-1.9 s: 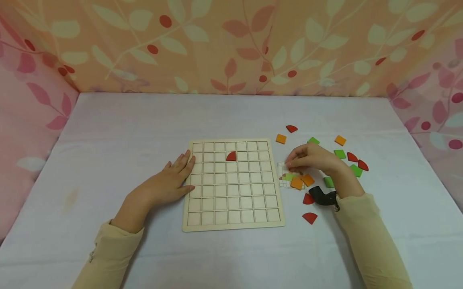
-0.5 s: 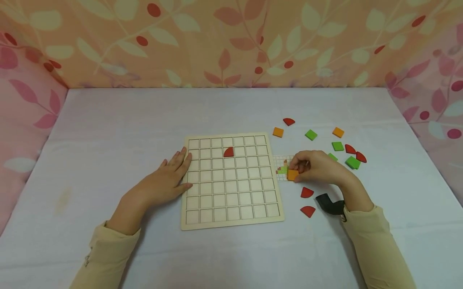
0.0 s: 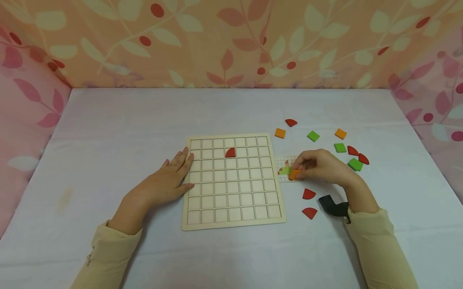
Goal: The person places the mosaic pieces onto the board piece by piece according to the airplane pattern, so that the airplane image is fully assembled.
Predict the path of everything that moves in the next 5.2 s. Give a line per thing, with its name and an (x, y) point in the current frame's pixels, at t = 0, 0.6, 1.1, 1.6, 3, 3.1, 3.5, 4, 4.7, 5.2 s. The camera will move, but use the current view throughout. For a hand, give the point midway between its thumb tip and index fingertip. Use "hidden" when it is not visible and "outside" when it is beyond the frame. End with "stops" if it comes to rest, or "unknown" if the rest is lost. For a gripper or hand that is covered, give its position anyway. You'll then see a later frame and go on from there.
orange square tile: (294, 174) (287, 167) (267, 162) (243, 161) (231, 163) stops
right hand: (295, 174) (287, 167) (266, 161) (244, 158) (232, 161) (232, 160) (243, 156) (276, 151) (307, 185) (307, 199)

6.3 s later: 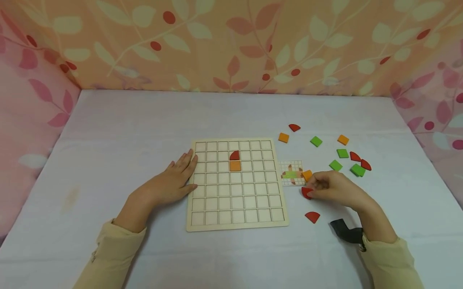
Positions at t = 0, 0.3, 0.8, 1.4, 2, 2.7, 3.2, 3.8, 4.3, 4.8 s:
red quarter-circle tile: (307, 193) (298, 191) (277, 181) (239, 180) (216, 176) (212, 179) stops
right hand: (307, 194) (296, 190) (277, 182) (239, 180) (216, 174) (213, 177) (215, 176) (250, 168) (288, 167) (317, 166)

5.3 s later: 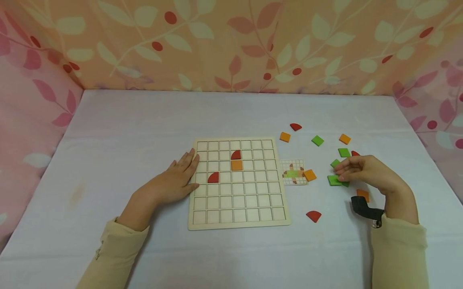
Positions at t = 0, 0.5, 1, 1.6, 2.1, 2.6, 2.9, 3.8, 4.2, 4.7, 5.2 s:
green square tile: (334, 181) (332, 181) (328, 181) (328, 181) (326, 179) (315, 171) (307, 168) (275, 162) (250, 163) (229, 171) (225, 176)
right hand: (338, 174) (335, 182) (332, 179) (330, 181) (328, 180) (319, 171) (310, 168) (276, 161) (252, 161) (231, 169) (227, 174)

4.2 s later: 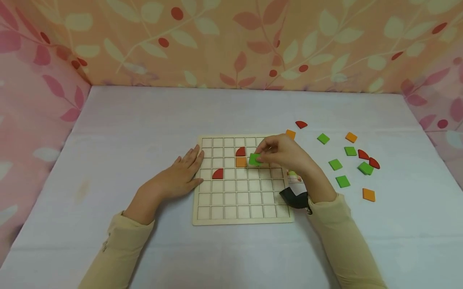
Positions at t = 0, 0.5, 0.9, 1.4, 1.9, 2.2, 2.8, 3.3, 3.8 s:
green square tile: (255, 160) (233, 168) (230, 173) stops
right hand: (257, 158) (236, 165) (231, 171) (231, 171) (232, 170) (240, 168) (273, 163) (310, 166) (342, 172)

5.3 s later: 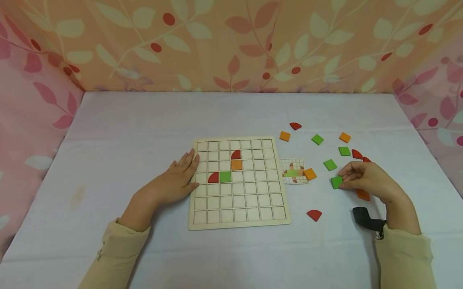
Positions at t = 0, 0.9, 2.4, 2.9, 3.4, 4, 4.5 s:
green square tile: (337, 182) (334, 183) (315, 173) (303, 170) (286, 168) (262, 170) (246, 172)
right hand: (341, 182) (339, 182) (320, 171) (307, 169) (289, 167) (264, 168) (248, 170)

